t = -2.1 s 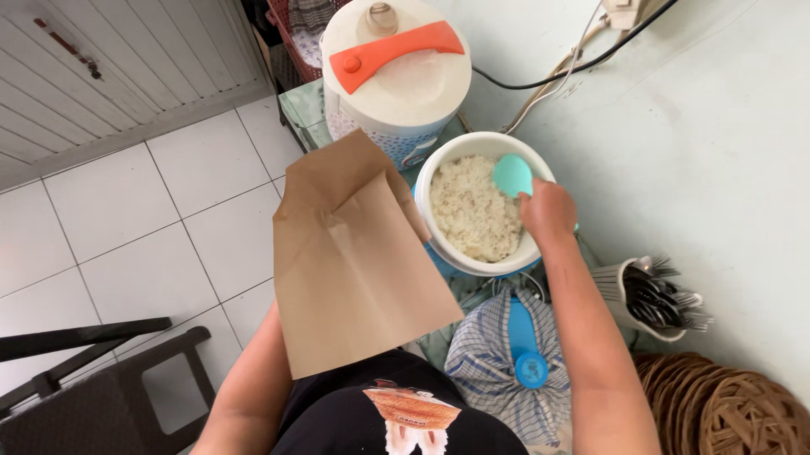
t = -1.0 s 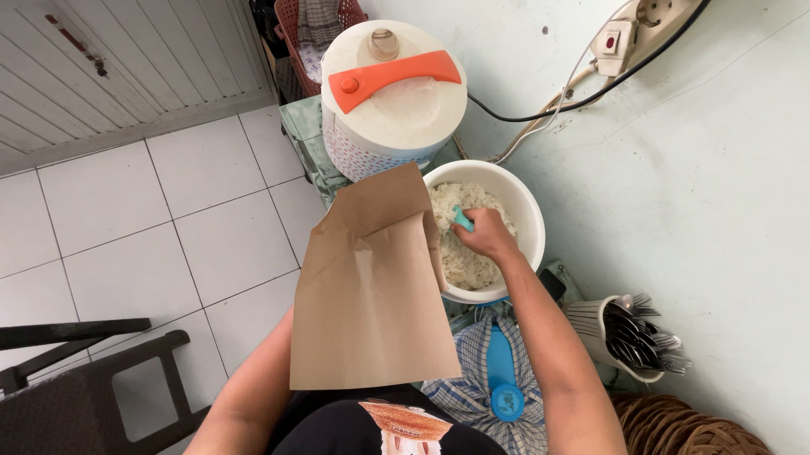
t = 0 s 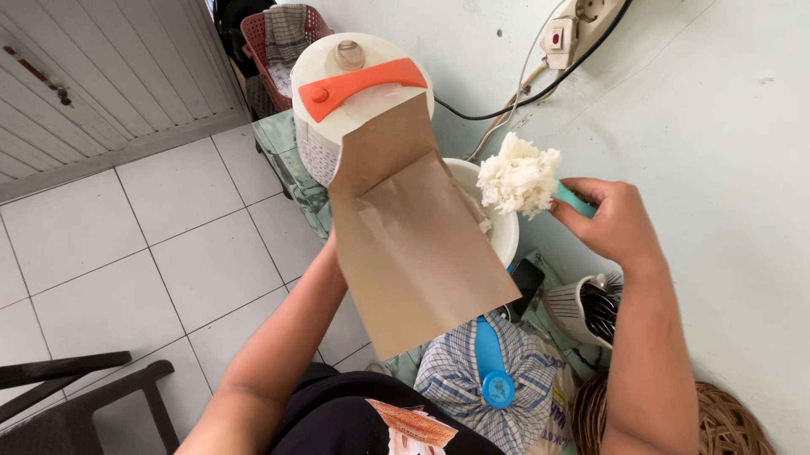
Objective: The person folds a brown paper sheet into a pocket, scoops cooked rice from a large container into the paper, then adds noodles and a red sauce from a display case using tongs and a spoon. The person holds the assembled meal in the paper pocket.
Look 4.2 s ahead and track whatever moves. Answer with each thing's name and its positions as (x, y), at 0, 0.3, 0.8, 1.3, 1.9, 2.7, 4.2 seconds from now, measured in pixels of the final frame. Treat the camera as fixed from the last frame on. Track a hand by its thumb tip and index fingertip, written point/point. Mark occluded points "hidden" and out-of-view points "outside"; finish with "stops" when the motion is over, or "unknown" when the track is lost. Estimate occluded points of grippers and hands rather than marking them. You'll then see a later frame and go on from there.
brown paper sheet: (411, 230) (440, 240) (434, 237) (422, 255) (352, 247) (336, 260) (390, 239)
teal rice paddle: (557, 192) (476, 196) (417, 213) (412, 197) (484, 209) (434, 213) (528, 209)
portion of white rice: (519, 177) (441, 190) (392, 220) (393, 217) (325, 221) (312, 234) (360, 211)
left hand: (379, 173)/(408, 173) (382, 178)/(420, 175) (372, 183)/(403, 188) (372, 187)/(403, 192) (307, 214)/(332, 215) (300, 234)/(319, 229) (366, 211)/(381, 199)
right hand: (554, 206)/(558, 188) (479, 214)/(491, 201) (437, 245)/(448, 216) (439, 233)/(432, 200) (495, 224)/(502, 216) (433, 222)/(439, 219) (529, 217)/(531, 204)

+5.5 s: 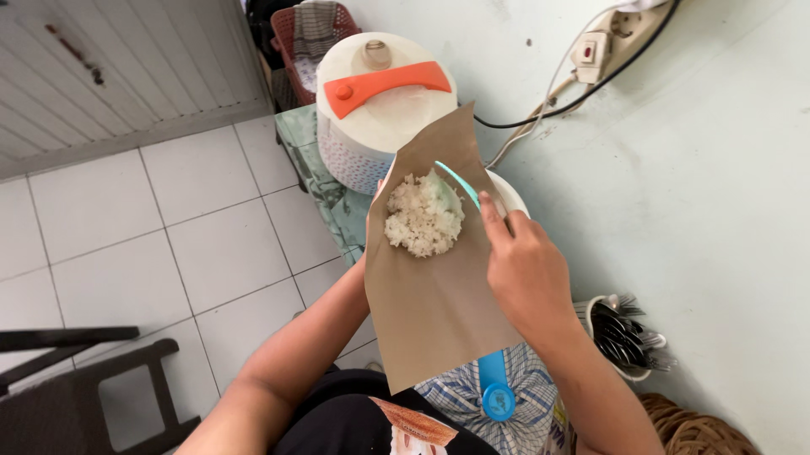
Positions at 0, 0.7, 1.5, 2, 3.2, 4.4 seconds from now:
brown paper sheet: (433, 253) (346, 271) (288, 305) (185, 330) (35, 349) (273, 291)
teal rice paddle: (464, 187) (387, 196) (464, 159) (349, 113) outside (459, 239)
portion of white rice: (423, 215) (306, 248) (249, 297) (135, 321) outside (274, 269)
left hand: (383, 182)/(425, 182) (298, 238)/(323, 228) (217, 290)/(242, 262) (97, 332)/(114, 294) outside (213, 271)/(235, 239)
right hand: (501, 249)/(486, 198) (380, 244)/(410, 226) (479, 184)/(486, 168) (364, 138)/(363, 128) (52, 280)/(3, 275) (467, 250)/(476, 235)

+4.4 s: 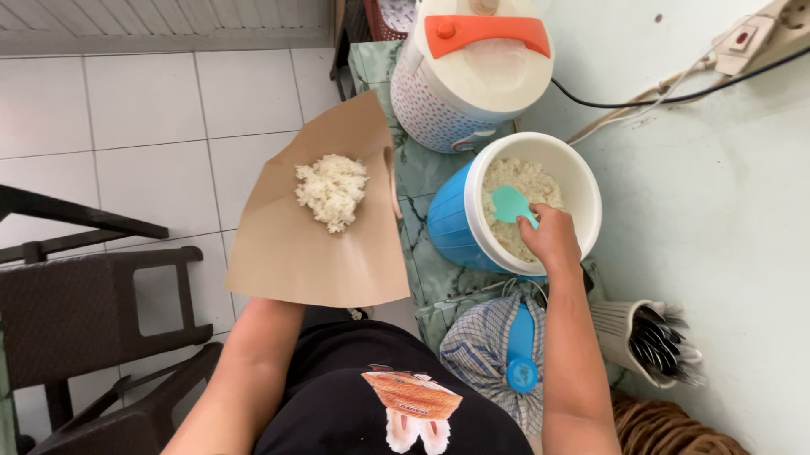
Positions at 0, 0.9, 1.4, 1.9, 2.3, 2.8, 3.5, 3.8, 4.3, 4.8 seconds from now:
brown paper sheet: (327, 212) (401, 185) hidden hidden hidden (291, 85) (336, 88) hidden hidden hidden
teal rice paddle: (514, 207) (515, 203) (574, 168) (446, 134) (376, 90) (306, 88) (364, 111) (362, 100) (542, 202) (572, 355)
blue lid wrapped in checkered cloth: (504, 358) (504, 358) (504, 358) (504, 358) (504, 358) (504, 358) (504, 358) (504, 358) (504, 358) (526, 361)
portion of white rice: (332, 191) (410, 161) hidden hidden hidden (309, 66) (338, 71) hidden hidden hidden
left hand: (275, 177)/(300, 151) (372, 133)/(400, 119) unknown
right hand: (521, 220)/(532, 208) (523, 219)/(529, 208) (579, 185)/(592, 166) (464, 174)/(467, 152) (387, 133)/(391, 114) (315, 123)/(318, 114) (358, 136)/(372, 135) (352, 131)/(366, 126) (522, 221)/(544, 218) (538, 340)/(559, 368)

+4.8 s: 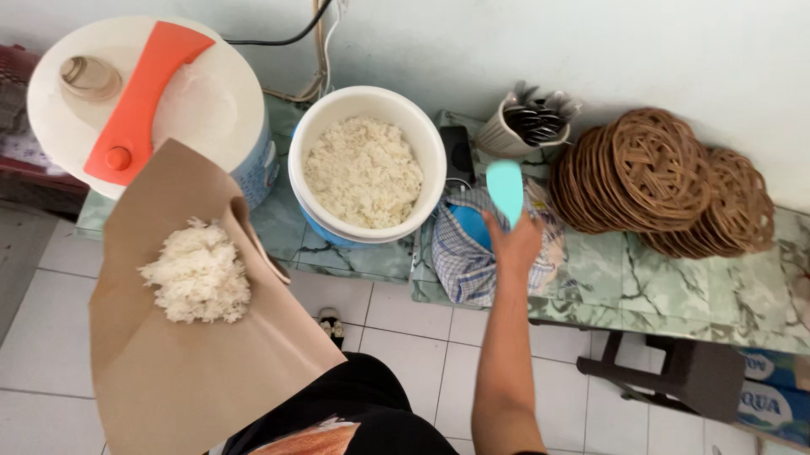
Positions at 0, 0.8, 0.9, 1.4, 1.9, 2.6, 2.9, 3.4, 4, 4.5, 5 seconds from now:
teal rice paddle: (506, 193) (406, 122) (357, 113) (348, 118) (373, 84) hidden hidden hidden hidden hidden hidden
blue lid wrapped in checkered cloth: (494, 240) (403, 173) (375, 162) (373, 153) (376, 139) (376, 139) (376, 139) hidden hidden hidden hidden
right hand: (481, 214)/(510, 210) (408, 159)/(422, 133) (368, 147)/(380, 120) (349, 149)/(370, 120) (404, 96)/(406, 82) outside outside outside outside outside outside

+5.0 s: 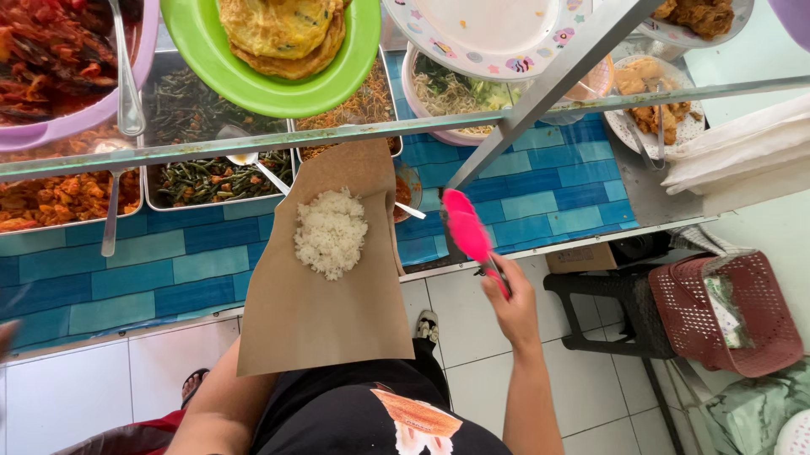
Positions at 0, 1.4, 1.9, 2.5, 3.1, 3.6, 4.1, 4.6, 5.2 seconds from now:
brown paper sheet: hidden hidden hidden hidden hidden (296, 247) (301, 243) (273, 243) (254, 243)
pink-tipped tongs: (481, 246) (359, 117) (377, 114) (375, 128) (316, 205) (291, 242) (295, 239) (349, 173) (343, 124)
portion of white rice: hidden hidden hidden hidden hidden (280, 202) (281, 204) (257, 206) (239, 210)
portion of fried noodles: hidden hidden hidden hidden (275, 194) (253, 237) (251, 238) (262, 249) (247, 253)
right hand: (483, 281)/(490, 260) (367, 126)/(378, 130) (375, 107)/(378, 112) (378, 110)/(373, 111) (360, 221)/(346, 223) (335, 258)/(339, 245) (346, 265)/(352, 227) (382, 198)/(392, 184) (348, 143)/(374, 129)

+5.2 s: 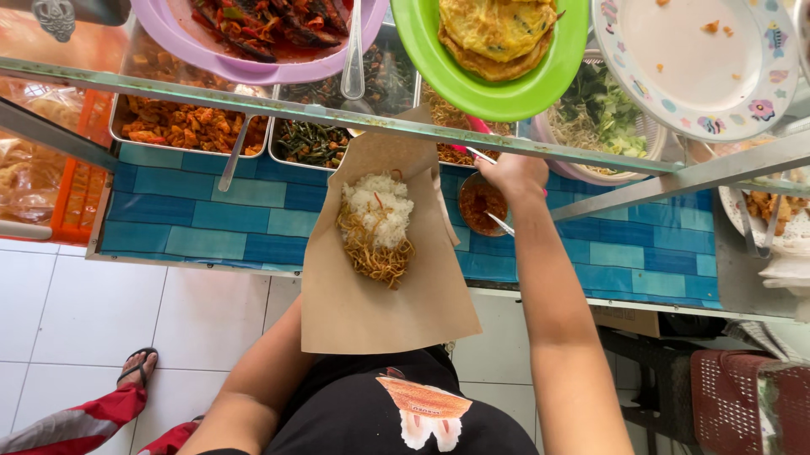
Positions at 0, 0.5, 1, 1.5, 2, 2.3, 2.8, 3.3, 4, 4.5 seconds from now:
brown paper sheet: (383, 246) (375, 246) (376, 245) (385, 247) (388, 252) (396, 249) (407, 256) (414, 264) (426, 271) (428, 272)
pink-tipped tongs: (483, 145) (501, 139) (483, 136) (521, 149) (533, 164) (520, 192) (512, 280) (459, 285) (463, 305) (447, 261)
portion of white rice: (378, 210) (372, 208) (372, 207) (382, 208) (384, 212) (390, 214) (404, 217) (411, 218) (432, 226) (432, 225)
portion of fried noodles: (375, 254) (368, 255) (368, 254) (377, 254) (380, 258) (385, 259) (395, 264) (403, 267) (421, 261) (418, 276)
left hand: (339, 206)/(384, 203) (337, 212)/(380, 209) (341, 211)/(382, 210) (351, 212)/(389, 212) (358, 215)/(393, 215) (363, 214)/(398, 215) (376, 218)/(408, 220) (383, 224)/(414, 225) (408, 198)/(455, 203) (401, 213)/(441, 214)
right hand: (476, 163)/(503, 156) (501, 157)/(517, 151) (485, 154)/(507, 149) (524, 156)/(520, 169) (539, 162)/(526, 170) (533, 201)/(514, 203) (539, 307)/(513, 286) (478, 317)/(493, 282) (474, 327)/(483, 296) (459, 281)/(467, 258)

